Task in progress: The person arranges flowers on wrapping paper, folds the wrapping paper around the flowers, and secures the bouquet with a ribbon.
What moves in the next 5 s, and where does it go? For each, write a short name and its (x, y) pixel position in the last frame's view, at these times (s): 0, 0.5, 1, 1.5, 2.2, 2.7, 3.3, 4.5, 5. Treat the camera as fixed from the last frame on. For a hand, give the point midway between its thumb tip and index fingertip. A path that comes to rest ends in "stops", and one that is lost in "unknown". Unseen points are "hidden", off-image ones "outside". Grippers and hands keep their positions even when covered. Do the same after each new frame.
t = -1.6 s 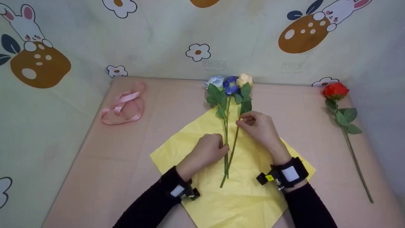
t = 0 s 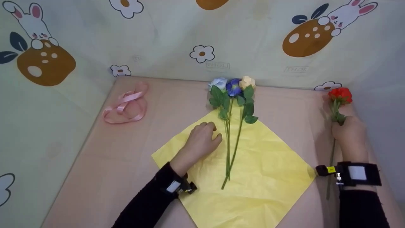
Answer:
red rose: hidden (308, 111) (272, 108) (260, 108) (247, 107) (238, 108) (236, 116) stops
left hand: (215, 134) (220, 136) (235, 147) (244, 156) (240, 153) (234, 157) (230, 162) (227, 161) (226, 159)

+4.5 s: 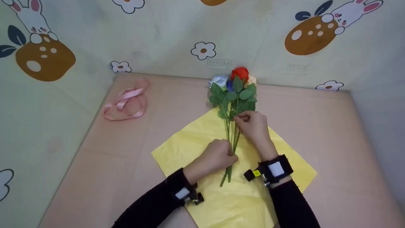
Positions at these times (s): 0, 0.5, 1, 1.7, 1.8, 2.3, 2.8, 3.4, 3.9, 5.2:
yellow and orange wrapping paper: (234, 168) (234, 168) (234, 168) (234, 168) (234, 168) (234, 168) (234, 169) (234, 168) (234, 158) (233, 158)
left hand: (227, 160) (226, 158) (224, 145) (201, 172) (198, 176) (193, 187) (194, 185) (195, 173) (193, 163) (222, 173)
right hand: (233, 119) (234, 118) (243, 124) (266, 181) (267, 188) (266, 199) (267, 202) (266, 194) (265, 176) (238, 179)

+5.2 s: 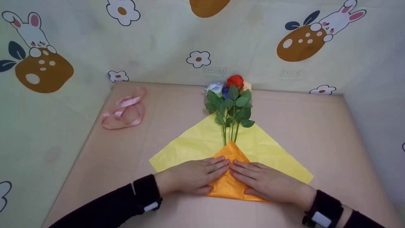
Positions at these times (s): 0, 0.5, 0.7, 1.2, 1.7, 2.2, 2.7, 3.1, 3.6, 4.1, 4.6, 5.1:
left hand: (219, 180) (222, 182) (223, 182) (223, 182) (224, 182) (223, 182) (219, 180) (209, 178) (192, 179) (180, 176) (194, 174) (219, 182)
right hand: (236, 185) (235, 188) (234, 188) (231, 183) (228, 181) (231, 183) (235, 185) (249, 189) (267, 190) (276, 188) (265, 185) (235, 187)

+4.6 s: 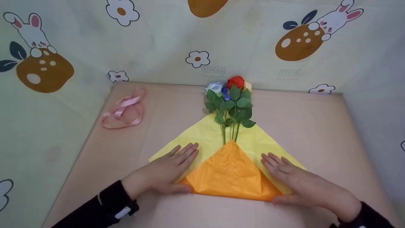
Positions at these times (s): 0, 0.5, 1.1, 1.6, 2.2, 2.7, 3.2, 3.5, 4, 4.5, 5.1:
left hand: (193, 173) (218, 181) (219, 179) (207, 180) (186, 178) (182, 177) (179, 175) (169, 162) (161, 158) (162, 157) (181, 148)
right hand: (264, 183) (234, 186) (235, 184) (250, 187) (268, 189) (270, 189) (268, 185) (255, 180) (226, 184) stops

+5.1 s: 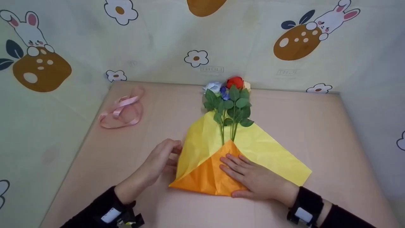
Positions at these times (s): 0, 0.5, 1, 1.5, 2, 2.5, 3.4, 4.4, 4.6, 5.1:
yellow and orange wrapping paper: (233, 161) (232, 161) (239, 160) (242, 159) stops
left hand: (180, 148) (181, 149) (208, 156) (221, 162) (226, 162) stops

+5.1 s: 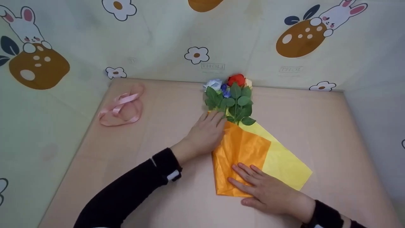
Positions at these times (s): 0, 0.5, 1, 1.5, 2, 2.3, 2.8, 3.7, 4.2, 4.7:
left hand: (222, 127) (228, 150) (213, 131) (220, 151) (222, 166) (222, 167) (222, 165) (218, 147) (218, 148) (211, 133)
right hand: (233, 193) (234, 191) (234, 190) (234, 191) (237, 186) (237, 177) (223, 162) (221, 163) (223, 183) (227, 178)

